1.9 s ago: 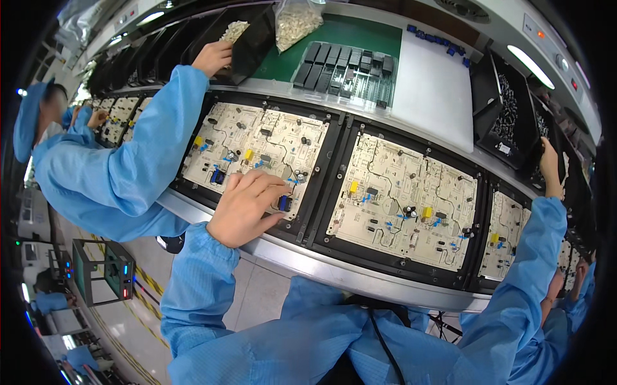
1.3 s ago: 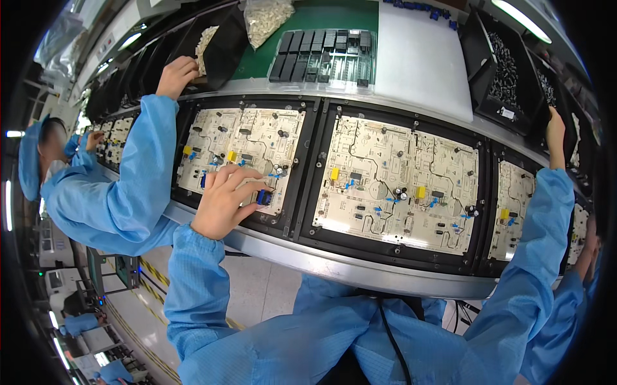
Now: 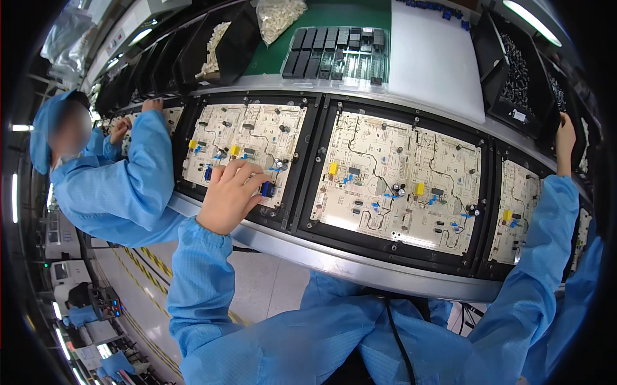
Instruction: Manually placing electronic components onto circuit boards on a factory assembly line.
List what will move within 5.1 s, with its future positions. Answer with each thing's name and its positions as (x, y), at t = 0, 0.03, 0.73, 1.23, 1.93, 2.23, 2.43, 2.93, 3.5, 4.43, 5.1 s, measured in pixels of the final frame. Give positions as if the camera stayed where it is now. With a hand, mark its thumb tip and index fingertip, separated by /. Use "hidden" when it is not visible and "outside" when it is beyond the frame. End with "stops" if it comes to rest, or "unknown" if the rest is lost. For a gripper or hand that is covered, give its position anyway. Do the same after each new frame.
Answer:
blue and black transformer: (267, 190) (267, 190) (266, 189) (268, 189) (263, 193) (261, 195) (259, 197) (281, 187) (272, 189) (277, 177) (285, 183)
small black capacitor: hidden hidden hidden hidden hidden (255, 211) (261, 223) (237, 225) (243, 221) hidden hidden
left hand: (259, 199)/(267, 180) (259, 199)/(267, 180) (258, 199)/(265, 179) (259, 199)/(269, 179) (267, 228)/(247, 213) (262, 230)/(248, 218) (262, 231)/(251, 220) (242, 229)/(232, 222) (247, 229)/(238, 221) unknown
right hand: (559, 115)/(559, 112) (559, 115)/(559, 111) (561, 115)/(561, 112) (575, 118)/(575, 113) (267, 210)/(252, 197) (262, 221)/(243, 201) (275, 210)/(258, 191) (289, 192)/(279, 177) (279, 191)/(269, 177) (285, 182)/(271, 165) (272, 169)/(283, 169)

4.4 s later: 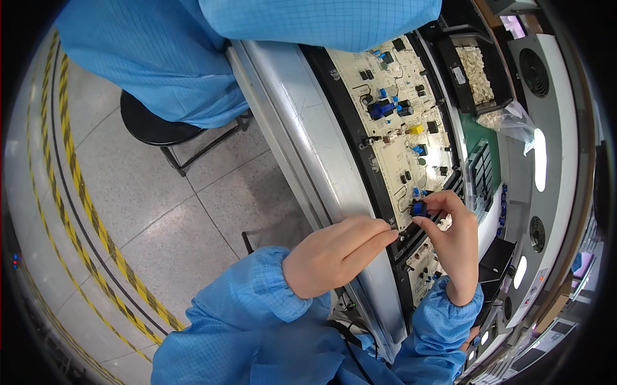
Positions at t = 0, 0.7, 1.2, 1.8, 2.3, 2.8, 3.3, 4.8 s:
blue and black transformer: (418, 208) (409, 213) (414, 198) (414, 182) (415, 177) (413, 172) (408, 167) (413, 167)
right hand: (421, 220)/(431, 198) (417, 193)/(417, 200) (418, 209)/(425, 190) (421, 188)/(423, 172) (421, 180)/(421, 165) (418, 173)/(420, 161) (408, 171)/(417, 156) (429, 190)/(451, 174)

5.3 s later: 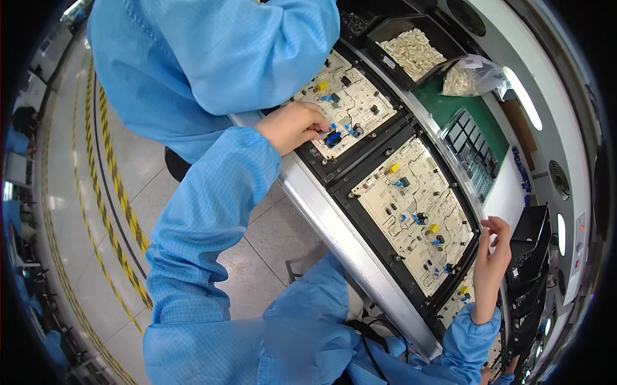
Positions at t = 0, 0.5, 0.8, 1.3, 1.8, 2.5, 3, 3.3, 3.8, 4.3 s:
left hand: (317, 138)/(324, 129) (311, 137)/(320, 128) (290, 127)/(297, 118) (297, 272)/(290, 275) (417, 286)/(412, 272) (420, 297)/(417, 286) (427, 304)/(423, 292) (453, 250)/(444, 236) (438, 131)/(442, 127) (441, 134)/(445, 131)
right hand: (488, 230)/(491, 219) (487, 271)/(489, 264) (473, 331)/(477, 327) (449, 376)/(451, 374) (504, 311)/(507, 309) (524, 305)/(527, 304) (521, 278)/(525, 275) (526, 275)/(526, 276) (478, 300)/(479, 294) (404, 270)/(413, 263)

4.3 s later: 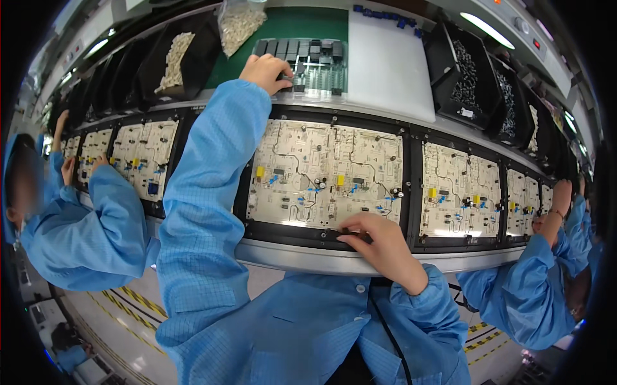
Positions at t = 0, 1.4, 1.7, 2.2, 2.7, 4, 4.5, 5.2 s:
blue and black transformer: hidden hidden hidden hidden (377, 18) (373, 202) (370, 203) (337, 213)
black rectangular relay: (281, 76) (271, 141) (274, 146) hidden hidden hidden hidden hidden
left hand: (286, 85)/(288, 77) (267, 149)/(273, 136) (269, 151)/(274, 142) (265, 155)/(271, 144) (277, 137)/(275, 123) (289, 86)/(290, 78) (289, 84)/(291, 78) (299, 86)/(298, 77)
right hand: (346, 240)/(348, 227) (320, 190)/(325, 174) (392, 40)/(399, 28) (381, 35)/(383, 15) (375, 24)/(379, 12) (374, 218)/(373, 188) (384, 213)/(365, 189) (339, 224)/(332, 205)

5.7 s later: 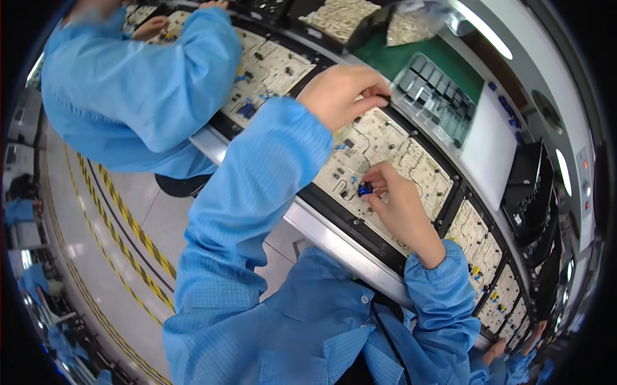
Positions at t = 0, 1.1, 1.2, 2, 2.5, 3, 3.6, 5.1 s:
black rectangular relay: (385, 98) (319, 199) hidden hidden hidden hidden hidden hidden
left hand: (381, 105)/(384, 92) (325, 211)/(332, 199) (321, 200)/(323, 191) (335, 202)/(339, 191) (329, 197)/(336, 187) (308, 187)/(322, 177) (286, 174)/(295, 164) (324, 195)/(334, 185)
right hand: (367, 200)/(371, 179) (364, 199)/(371, 181) (364, 200)/(369, 182) (359, 201)/(362, 183) (358, 199)/(365, 179) (388, 261)/(391, 252) (390, 263)/(389, 255) (409, 275)/(407, 265)

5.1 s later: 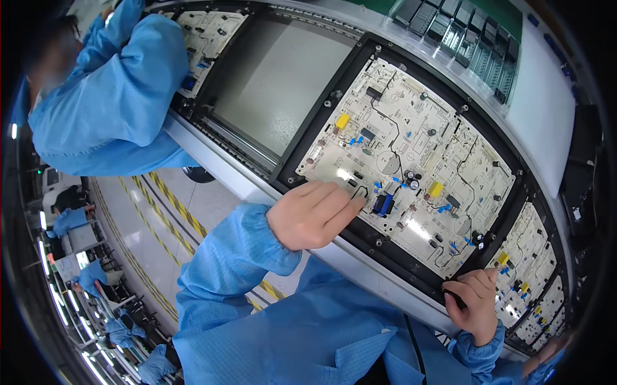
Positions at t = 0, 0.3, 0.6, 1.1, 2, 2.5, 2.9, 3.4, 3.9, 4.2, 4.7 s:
black rectangular relay: hidden hidden hidden hidden (420, 130) (451, 138) (475, 161) (464, 157) (464, 165) (473, 172) hidden
left hand: (349, 209)/(360, 199) (347, 208)/(360, 197) (342, 210)/(362, 197) (350, 210)/(367, 197) (393, 122)/(403, 112) (430, 128)/(437, 113) (457, 153)/(464, 144) (449, 147)/(453, 137) (449, 154)/(455, 144) (468, 90)/(473, 68) (443, 34)/(464, 21)
right hand: (450, 297)/(449, 288) (451, 298)/(450, 289) (452, 298)/(451, 290) (450, 295)/(450, 286) (584, 199)/(591, 187) (576, 185)/(576, 176) (578, 189)/(579, 181) unknown

